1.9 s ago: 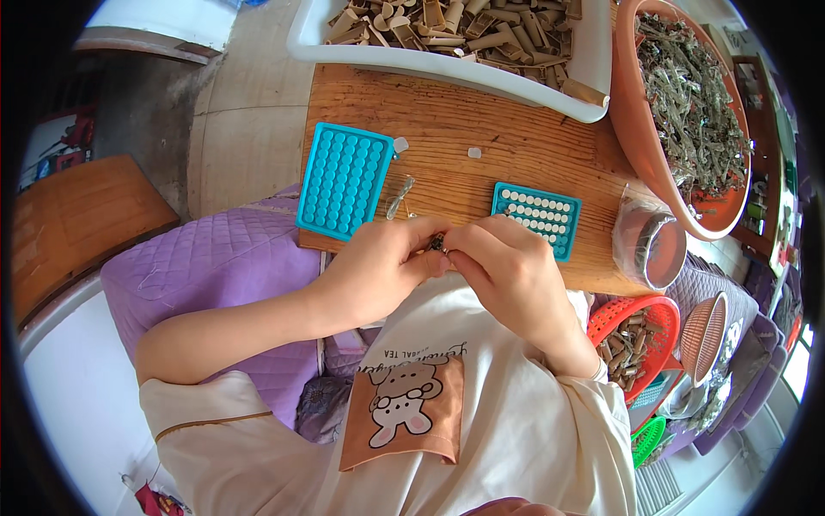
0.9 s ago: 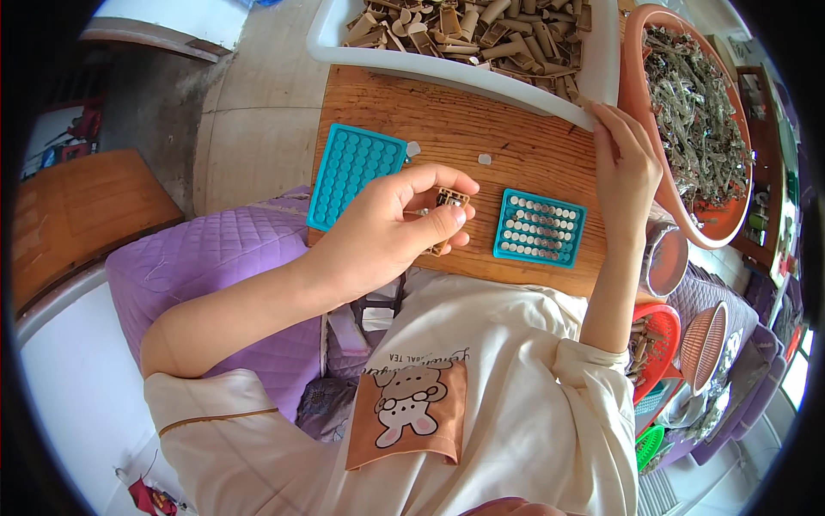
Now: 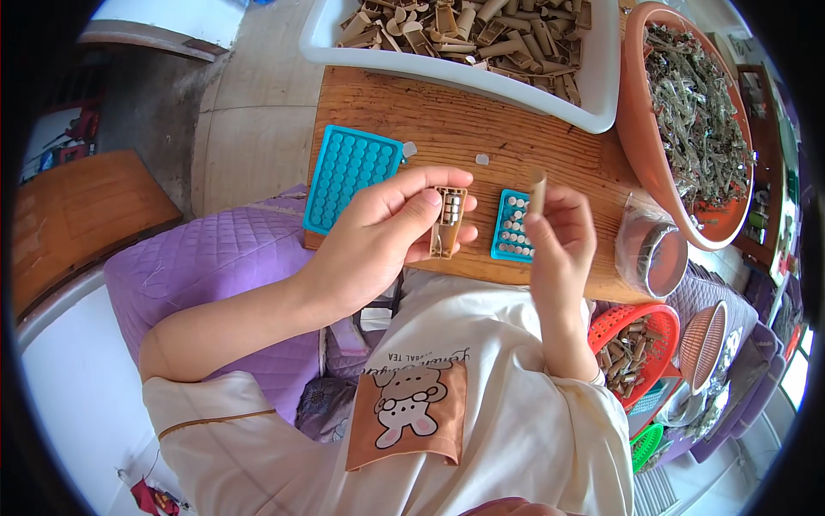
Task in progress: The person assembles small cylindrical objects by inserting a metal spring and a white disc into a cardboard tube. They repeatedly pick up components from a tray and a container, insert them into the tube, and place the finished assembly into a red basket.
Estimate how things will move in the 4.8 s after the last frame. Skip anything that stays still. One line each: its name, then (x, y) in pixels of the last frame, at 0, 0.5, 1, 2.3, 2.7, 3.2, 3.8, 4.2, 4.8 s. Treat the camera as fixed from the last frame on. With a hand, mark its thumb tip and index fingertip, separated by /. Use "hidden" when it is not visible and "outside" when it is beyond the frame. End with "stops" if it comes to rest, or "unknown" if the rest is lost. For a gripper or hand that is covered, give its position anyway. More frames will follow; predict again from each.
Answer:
brown half-cylinder battery casing: (446, 222) (458, 206) (463, 211) (444, 203) (461, 250) (491, 255) (471, 251) (450, 233) (443, 228)
brown half-cylinder cover: (536, 196) (478, 214) (490, 226) (449, 217) (467, 269) (502, 276) (490, 270) (476, 242) (465, 232)
bundled wire LED string: hidden (425, 159) (424, 155) (430, 161) (403, 185) (512, 227) (508, 206) (419, 275) (428, 285)
left hand: (440, 191)/(468, 182) (465, 222)/(474, 180) (466, 239)/(477, 188) (467, 240)/(464, 185) (486, 291)/(482, 238) (478, 292)/(490, 231) (472, 283)/(485, 219) (438, 210)/(463, 209) (435, 198)/(453, 212)
right hand: (529, 216)/(541, 196) (460, 251)/(474, 212) (453, 254)/(475, 219) (415, 238)/(430, 217) (389, 273)/(398, 257) (477, 283)/(509, 234) (472, 273)/(485, 234) (483, 288)/(481, 255) (652, 245)/(653, 241)

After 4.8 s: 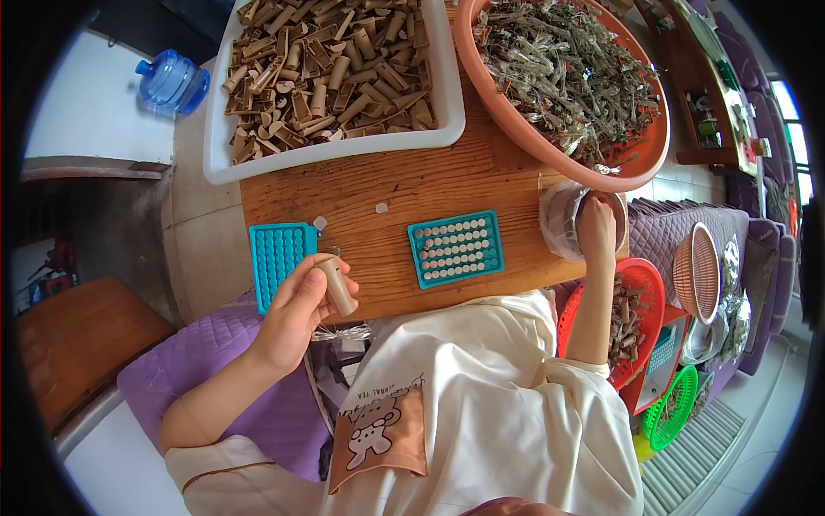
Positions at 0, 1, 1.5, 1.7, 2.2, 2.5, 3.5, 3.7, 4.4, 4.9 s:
brown half-cylinder battery casing: (336, 286) (338, 291) (350, 307) (354, 316) (359, 316) (353, 308) (374, 326) (383, 326) (347, 361) (550, 267)
brown half-cylinder cover: (339, 286) (340, 291) (352, 307) (356, 315) (360, 316) (355, 308) (377, 327) (385, 328) (349, 363) (551, 268)
bundled wire LED string: (340, 334) (348, 351) (353, 365) (355, 377) (359, 378) (363, 376) (336, 236) (378, 224) (282, 304) (536, 207)
small plastic insulating tab: hidden (570, 207) (420, 257) (365, 295) (364, 295) (362, 283) hidden hidden hidden hidden
left hand: (317, 267)/(345, 270) (315, 269)/(347, 278) (328, 278)/(367, 288) (332, 284)/(373, 299) (337, 286)/(373, 298) (330, 279)/(363, 294) (363, 355)/(361, 364) (381, 376)/(367, 366) (386, 379)/(366, 319) (390, 388)/(384, 317)
right hand: (585, 208)/(586, 204) (577, 209)/(577, 193) (447, 264)/(444, 257) (386, 292)/(386, 288) (379, 290)/(379, 291) (367, 283)/(369, 276) (409, 297)/(363, 315) (405, 341)/(360, 320) (332, 387)/(330, 353) (560, 278)/(547, 259)

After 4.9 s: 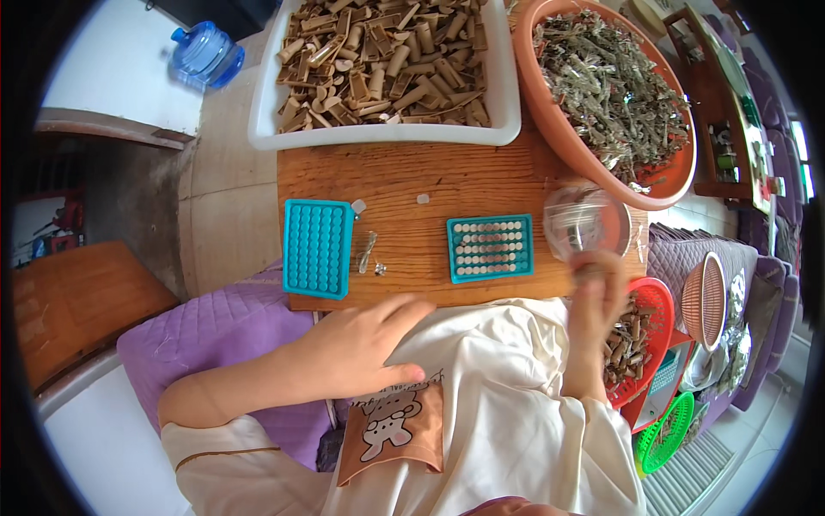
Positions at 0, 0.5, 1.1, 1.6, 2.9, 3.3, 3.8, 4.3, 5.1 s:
brown half-cylinder battery casing: hidden hidden hidden hidden (362, 208) (327, 195) (379, 236) (381, 242) (375, 231)
bundled wire LED string: hidden hidden hidden hidden (399, 255) (433, 275) (442, 264) (428, 265) (348, 247)
left hand: (423, 377)/(427, 304) (397, 366)/(407, 325) (367, 317)/(377, 289) (364, 312)/(372, 298) (367, 223)/(376, 187) (327, 196)/(341, 166) (391, 256)/(391, 219) (390, 273)/(388, 223) (384, 251)/(389, 215)
right hand: (599, 285)/(586, 267) (655, 293)/(656, 282) (672, 67)/(667, 56) (461, 9)/(455, 6) (385, 238)/(364, 237) (415, 240)/(397, 234) (431, 214)/(424, 213) (404, 263)/(419, 242) (394, 261)/(399, 250)

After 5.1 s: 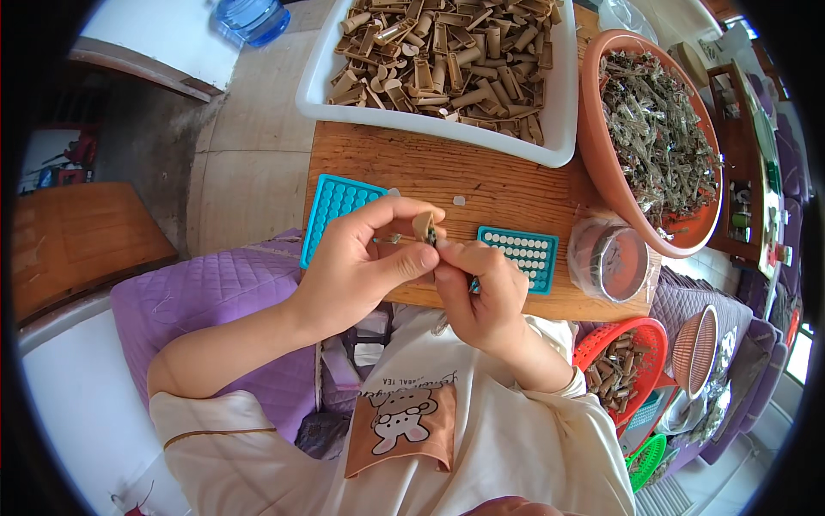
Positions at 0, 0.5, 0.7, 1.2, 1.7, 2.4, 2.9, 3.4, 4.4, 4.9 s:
brown half-cylinder battery casing: (424, 228) (403, 216) (400, 213) (408, 223) (429, 248) (443, 299) (440, 293) (440, 297) stops
bundled wire LED string: (393, 240) (408, 293) (399, 283) (405, 250) hidden hidden hidden hidden hidden hidden
silver button battery: hidden hidden hidden hidden hidden (545, 261) (445, 323) (446, 299) hidden hidden
silver button battery: hidden hidden hidden hidden hidden hidden hidden hidden (543, 252) (447, 310)
left hand: (435, 251)/(438, 214) (399, 214)/(415, 185) (388, 194)/(410, 179) (404, 214)/(424, 197) (428, 263)/(436, 234) (446, 305)/(454, 269) (443, 301)/(449, 268) (441, 304)/(452, 278) (433, 320)/(456, 300) (436, 320)/(453, 294)
right hand: (435, 262)/(446, 252) (426, 252)/(439, 236) (416, 252)/(437, 227) (429, 254)/(447, 193) (418, 264)/(435, 220) (545, 264)/(551, 256) (446, 330)/(458, 322) (451, 301)/(466, 298) (549, 257)/(553, 247) (447, 318)/(465, 314)

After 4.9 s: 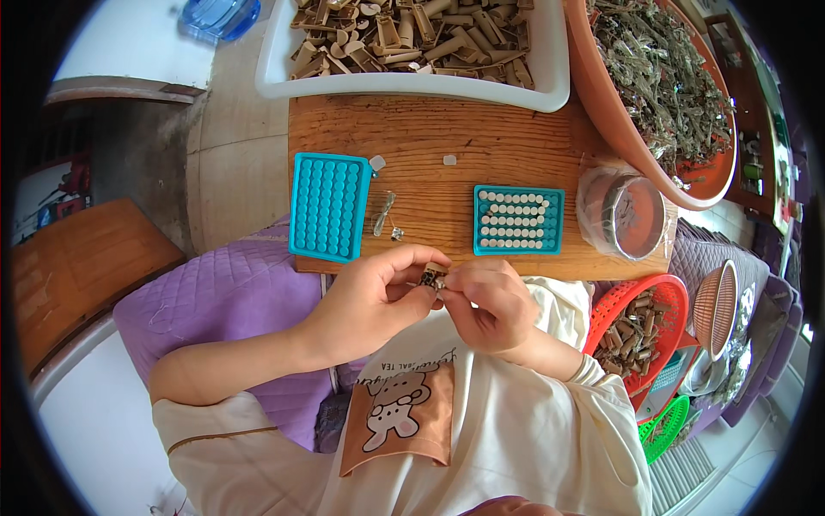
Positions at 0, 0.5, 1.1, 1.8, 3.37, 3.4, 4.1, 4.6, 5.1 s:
brown half-cylinder battery casing: (433, 277) (405, 262) (415, 273) (423, 257) (391, 275) (391, 275) (389, 267) (387, 280) (388, 279)
silver button battery: hidden hidden (545, 199) (431, 263) hidden hidden hidden hidden hidden
left hand: (429, 296)/(446, 265) (411, 248)/(426, 240) (420, 266)/(435, 254) (421, 273)/(437, 246) (385, 257)/(390, 238) (387, 255)/(392, 237) (384, 248)/(392, 229) (390, 267)/(398, 249) (394, 267)/(396, 248)
right hand: (441, 293)/(458, 289) (505, 236)/(510, 219) (555, 203)/(555, 189) (442, 263)/(454, 256) (409, 284)/(406, 248) (409, 283)/(407, 248) (406, 277)/(401, 242) (406, 291)/(399, 250) (404, 282)/(404, 251)

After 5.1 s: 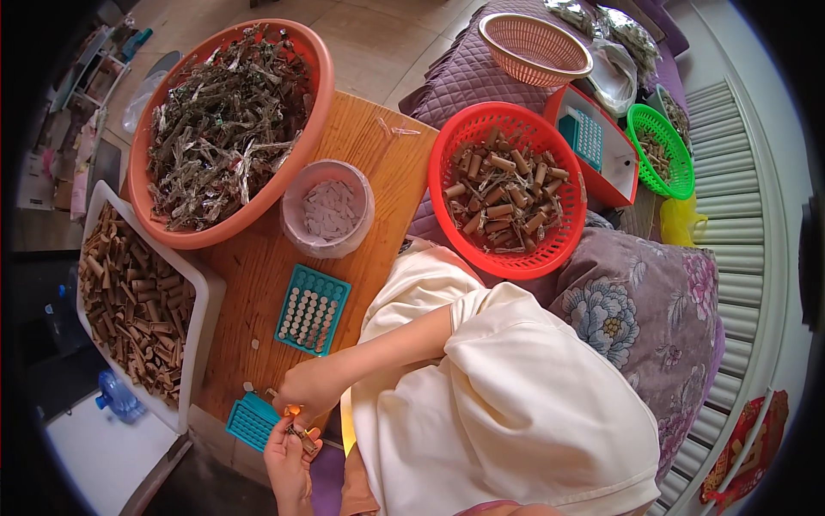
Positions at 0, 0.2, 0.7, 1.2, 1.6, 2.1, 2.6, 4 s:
left hand: (293, 431)/(291, 416) (294, 431)/(290, 416) (284, 432)/(279, 416) (273, 431)/(271, 413) (271, 429)/(274, 412) stops
right hand: (302, 432)/(292, 415) (299, 433)/(293, 415) (287, 432)/(286, 418) (274, 429)/(268, 429) (280, 427)/(277, 425) (282, 428)/(285, 431) (286, 429)/(282, 415) (314, 323)/(287, 297)

